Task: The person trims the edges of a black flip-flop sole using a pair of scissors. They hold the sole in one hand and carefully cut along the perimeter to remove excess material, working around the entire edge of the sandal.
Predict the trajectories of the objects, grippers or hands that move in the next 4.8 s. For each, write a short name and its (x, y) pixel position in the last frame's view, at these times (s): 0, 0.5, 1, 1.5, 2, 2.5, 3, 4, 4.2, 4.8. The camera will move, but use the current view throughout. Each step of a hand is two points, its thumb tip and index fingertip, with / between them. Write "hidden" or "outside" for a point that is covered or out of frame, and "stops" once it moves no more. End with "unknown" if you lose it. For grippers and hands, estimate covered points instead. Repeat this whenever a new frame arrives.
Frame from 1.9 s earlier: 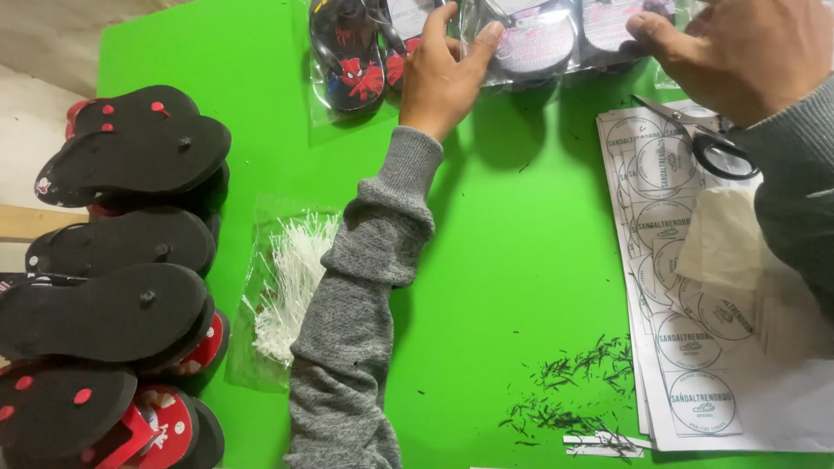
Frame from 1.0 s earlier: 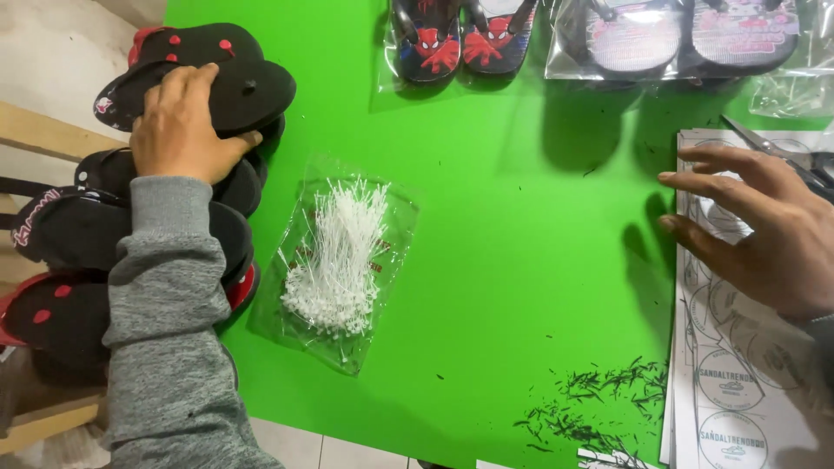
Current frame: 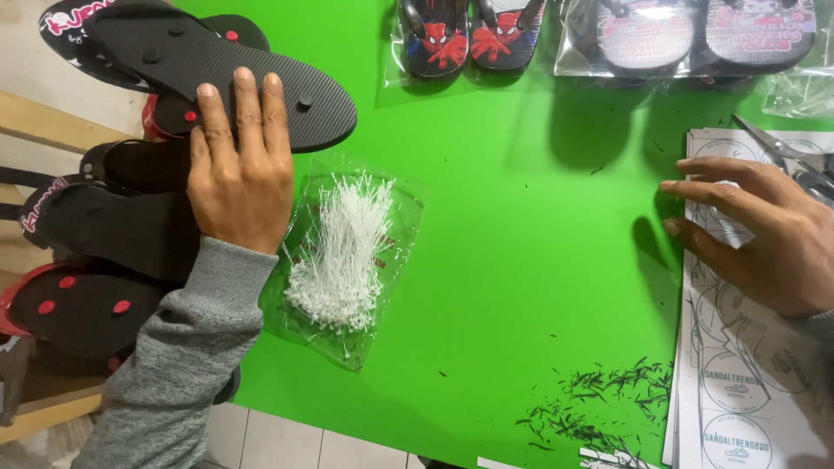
black Kuromi flip-flop: (124, 46) (403, 43) (625, 136) (650, 104) (653, 113) (613, 166) (599, 187) (589, 180) stops
black Kuromi flip-flop: (228, 85) (464, 169) (623, 280) (619, 247) (610, 262) (429, 246) (496, 229) (517, 235) stops
black-handled scissors: (795, 160) (795, 160) (795, 160) (795, 160) (795, 160) (795, 160) (795, 160) (795, 160) (818, 167) (805, 168)
clear bag of white tag fasteners: (344, 261) (344, 261) (344, 261) (344, 261) (344, 261) (344, 261) (344, 261) (325, 251) (330, 238) (330, 238)
left hand: (256, 118)/(267, 76) (451, 229)/(500, 215) (601, 341)/(641, 326) (612, 339)/(644, 332) (601, 366)/(636, 350) (405, 277)/(380, 228) (449, 193)/(411, 136) (386, 242)/(367, 189) (437, 234)/(420, 172) (568, 256)/(638, 165)
right hand: (672, 228)/(670, 184) (659, 263)/(656, 215) (675, 234)/(618, 210) (699, 190)/(651, 172) (710, 158)/(665, 173) (672, 160)/(644, 135) (626, 172)/(616, 134) (812, 211)/(822, 178) (802, 205)/(812, 167) (792, 204)/(786, 153)

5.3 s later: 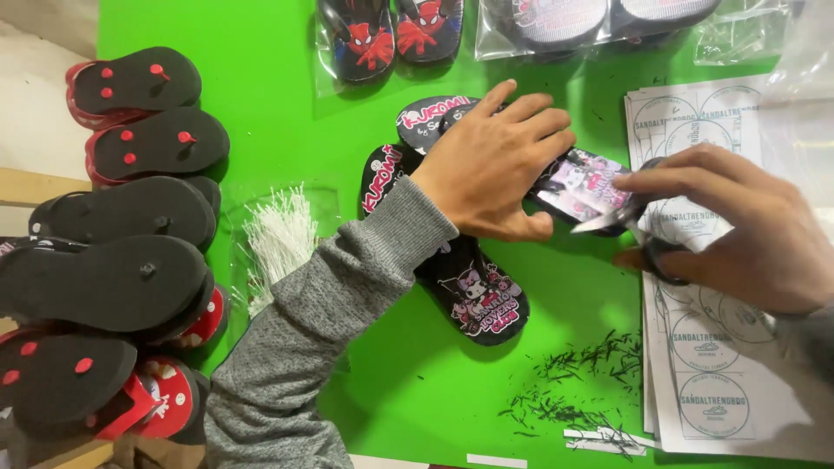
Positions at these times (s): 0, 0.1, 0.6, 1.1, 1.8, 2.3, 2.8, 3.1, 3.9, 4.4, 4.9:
black Kuromi flip-flop: (528, 163) (530, 161) (516, 164) (543, 111) (463, 144) (465, 140) (461, 134) (462, 136) (458, 140) (461, 143) (464, 147)
black-handled scissors: (636, 219) (632, 222) (661, 222) (789, 114) (670, 199) (670, 180) (671, 179) (672, 184) (675, 183) (676, 187) (678, 191)
left hand: (555, 222)/(565, 142) (561, 226)/(563, 149) (581, 237)/(557, 155) (540, 195)/(481, 166) (520, 212)/(513, 133) (520, 211)/(518, 151) (526, 211)/(513, 147) (531, 211)/(520, 154) (534, 218)/(523, 165) (542, 219)/(529, 171) (548, 223)/(538, 181)
right hand: (657, 251)/(630, 179) (640, 243)/(623, 189) (607, 269)/(614, 207) (664, 223)/(685, 171) (606, 267)/(639, 207) (639, 248)/(627, 201) (633, 241)/(626, 199) (627, 244)/(626, 199) (628, 244)/(629, 200) (628, 246)/(629, 205) (628, 247)/(629, 207)

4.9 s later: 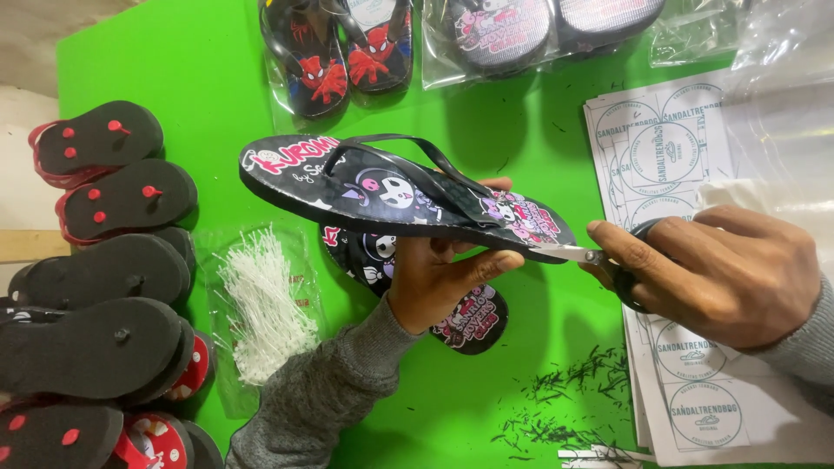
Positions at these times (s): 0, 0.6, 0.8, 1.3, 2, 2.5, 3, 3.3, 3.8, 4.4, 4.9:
black Kuromi flip-flop: (410, 195) (411, 198) (414, 200) (416, 198) (422, 201) (428, 202) (432, 207) (431, 208) (436, 213) (442, 223) (449, 230)
black-handled scissors: (602, 259) (603, 260) (599, 262) (597, 260) (592, 266) (590, 268) (588, 270) (588, 269) (585, 271) (580, 274) (578, 277)
left hand: (511, 256)/(500, 210) (514, 259)/(502, 206) (517, 261)/(510, 210) (521, 263)/(505, 199) (526, 269)/(526, 236) (531, 273)/(523, 219) (537, 279)/(523, 215) (539, 279)/(526, 215) (541, 285)/(529, 215) (547, 292)/(537, 220) (552, 297)/(544, 220)
right hand: (599, 266)/(595, 227) (605, 270)/(598, 230) (589, 274)/(595, 232) (596, 273)/(592, 232) (582, 279)/(587, 232) (582, 283)/(584, 236) (585, 279)/(582, 238) (592, 277)/(583, 239) (595, 274)/(582, 240) (580, 283)/(578, 242) (576, 293)/(576, 248)

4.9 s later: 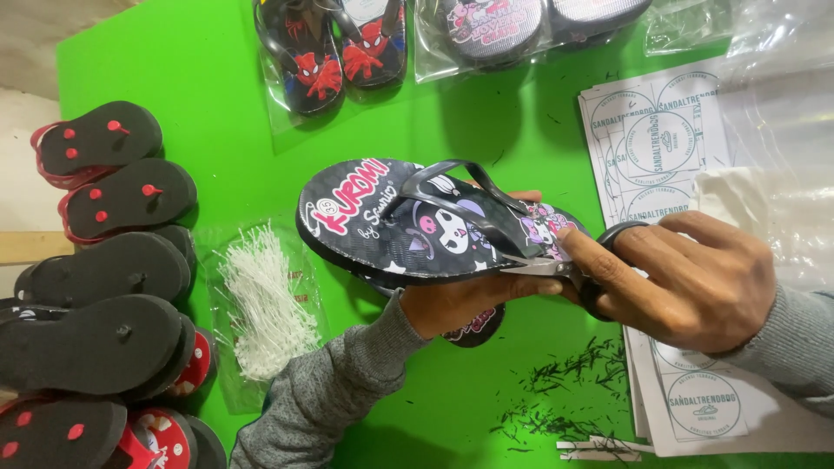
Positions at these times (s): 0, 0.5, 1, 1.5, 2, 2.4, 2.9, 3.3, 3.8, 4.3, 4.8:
black Kuromi flip-flop: (443, 224) (408, 198) (407, 181) (447, 204) (431, 194) (406, 182) (401, 185) (405, 187) (409, 187) (411, 186) (417, 185)
black-handled scissors: (573, 270) (594, 279) (617, 249) (628, 248) (599, 269) (594, 257) stops
left hand: (546, 289)/(538, 213) (507, 259)/(478, 165) (474, 255)/(473, 222) (489, 249)/(424, 157) (495, 251)/(463, 175) (470, 238)/(441, 163) (468, 238)/(434, 165) (481, 237)/(454, 167) (485, 240)/(464, 173) (486, 240)/(467, 177) (495, 244)/(481, 185)
right hand: (571, 286)/(571, 240) (573, 291)/(579, 240) (584, 288)/(574, 221) (601, 238)/(607, 218) (579, 270)/(581, 231) (581, 280)/(591, 224) (583, 269)/(591, 229) (573, 269)/(594, 218) (567, 270)/(596, 224) (576, 260)/(607, 230) (571, 267)/(602, 232)

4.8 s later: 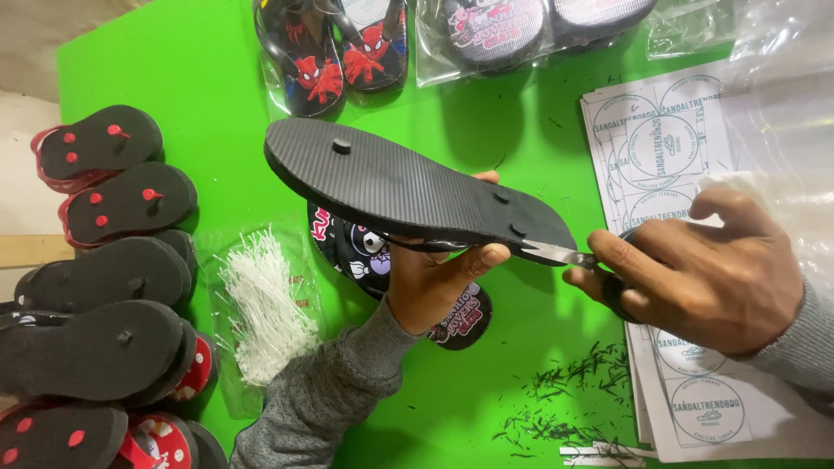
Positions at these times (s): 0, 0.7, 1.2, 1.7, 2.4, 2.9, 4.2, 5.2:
black-handled scissors: (594, 263) (596, 260) (592, 262) (591, 265) (590, 265) (587, 261) (585, 264) (574, 266)
left hand: (498, 251)/(483, 191) (501, 250)/(490, 194) (499, 253)/(485, 193) (506, 257)/(489, 193) (506, 259)/(492, 197) (510, 257)/(496, 197) (513, 263)/(499, 200) (501, 264)/(477, 191)
right hand: (574, 272)/(605, 237) (570, 283)/(603, 236) (578, 268)/(605, 240) (579, 274)/(599, 239) (586, 270)/(605, 236) (591, 263)/(600, 234) (577, 262)/(593, 236) (604, 296)/(577, 246)

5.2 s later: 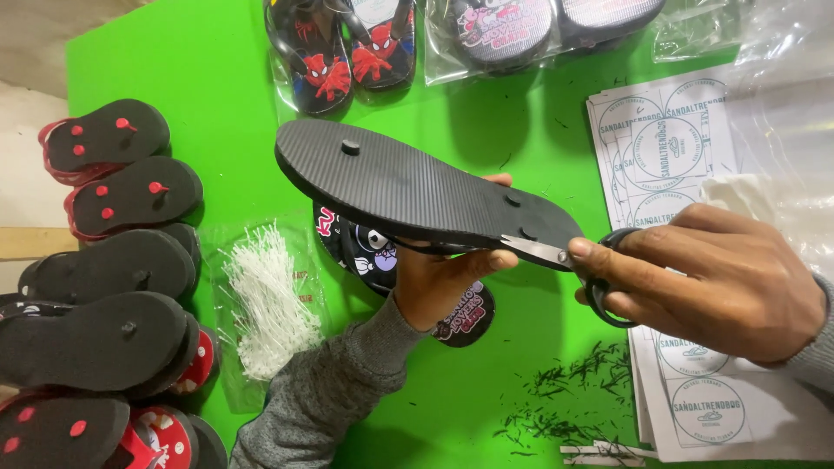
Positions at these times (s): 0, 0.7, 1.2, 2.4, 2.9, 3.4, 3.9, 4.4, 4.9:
left hand: (508, 259)/(485, 187) (506, 259)/(492, 194) (505, 260)/(489, 190) (515, 270)/(501, 199) (516, 269)/(500, 197) (514, 267)/(502, 197) (519, 272)/(508, 200) stops

